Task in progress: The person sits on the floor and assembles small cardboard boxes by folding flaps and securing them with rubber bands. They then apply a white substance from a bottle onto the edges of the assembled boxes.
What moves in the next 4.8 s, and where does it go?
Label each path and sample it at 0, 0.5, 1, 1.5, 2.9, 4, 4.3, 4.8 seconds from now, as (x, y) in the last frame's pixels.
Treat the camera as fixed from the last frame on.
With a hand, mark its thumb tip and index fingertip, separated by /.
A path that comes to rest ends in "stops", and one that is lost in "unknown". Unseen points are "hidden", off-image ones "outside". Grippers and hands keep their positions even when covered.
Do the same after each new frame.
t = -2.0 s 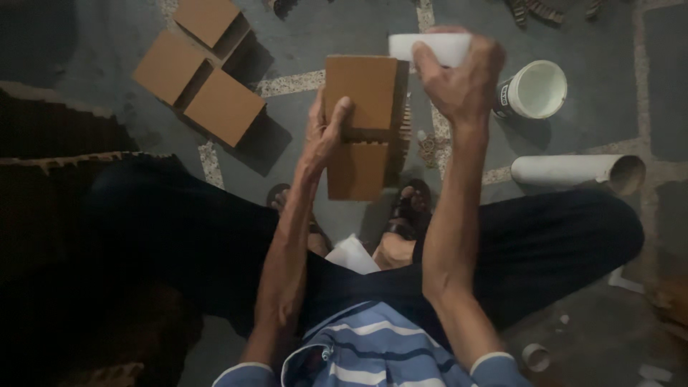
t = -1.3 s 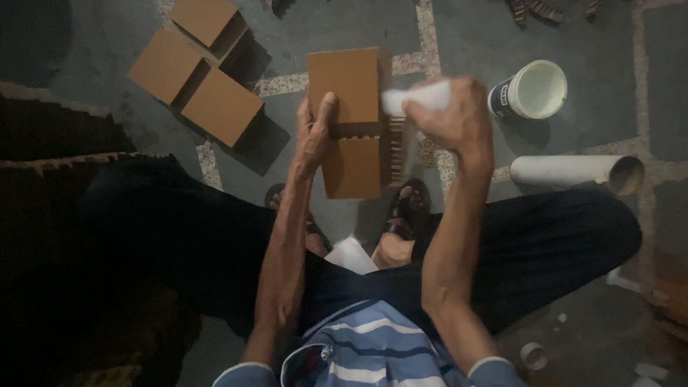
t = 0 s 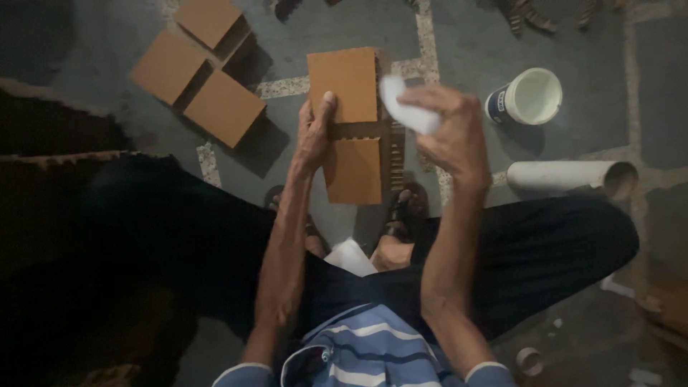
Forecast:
brown honeycomb cardboard assembly: (353, 126) (353, 127) (355, 129) (356, 130) (358, 131) (356, 132) (362, 135) (365, 137)
white foam applicator strip: (411, 110) (411, 110) (419, 116) (415, 116) (424, 81) (422, 139) (541, 73) (550, 87)
left hand: (329, 100)/(340, 92) (332, 102)/(344, 96) (335, 101)/(342, 93) (337, 104)/(345, 89) (336, 109)/(341, 90) (333, 110)/(350, 109) stops
right hand: (412, 122)/(399, 97) (415, 126)/(400, 99) (416, 130)/(408, 104) (417, 128)/(402, 102) (412, 88)/(422, 70) (414, 145)/(418, 133) (531, 69)/(546, 69) (550, 88)/(570, 86)

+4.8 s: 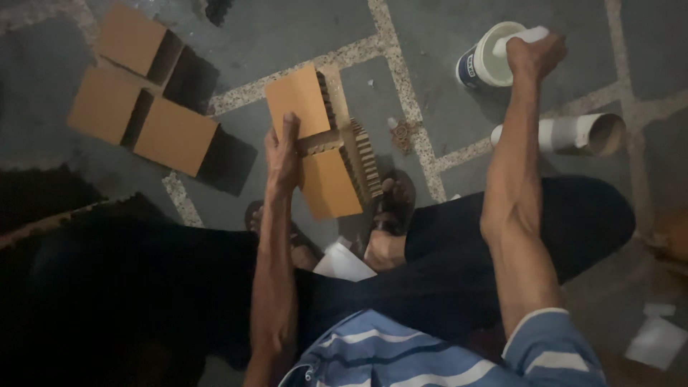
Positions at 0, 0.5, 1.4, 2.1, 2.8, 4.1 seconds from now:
brown honeycomb cardboard assembly: (325, 140) (329, 140) (309, 133) (301, 141) (302, 139) (275, 122)
white foam applicator strip: (521, 40) (520, 42) (407, 60) (329, 57) (351, 78) (405, 143)
left hand: (290, 113)/(305, 116) (298, 113)/(309, 117) (280, 116)/(281, 102) (274, 125)/(272, 101) (274, 122)/(276, 102) (215, 120)/(244, 102)
right hand: (521, 41)/(543, 34) (518, 40)/(533, 37) (408, 60)/(411, 50) (313, 70)/(329, 48) (339, 88)/(351, 72) (399, 151)/(413, 139)

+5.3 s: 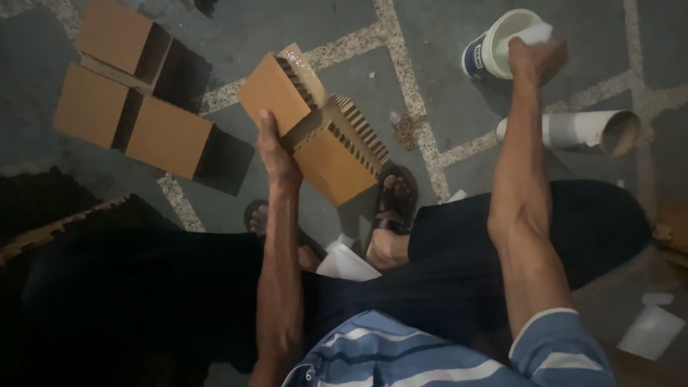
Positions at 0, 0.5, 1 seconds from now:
brown honeycomb cardboard assembly: (314, 125) (312, 104) (311, 92)
white foam applicator strip: (529, 37) (535, 28) (384, 41)
left hand: (262, 114)/(285, 100) (274, 120)/(283, 101) (289, 122)/(295, 102)
right hand: (520, 36)/(538, 32) (538, 18)/(557, 20) (384, 44)/(395, 36)

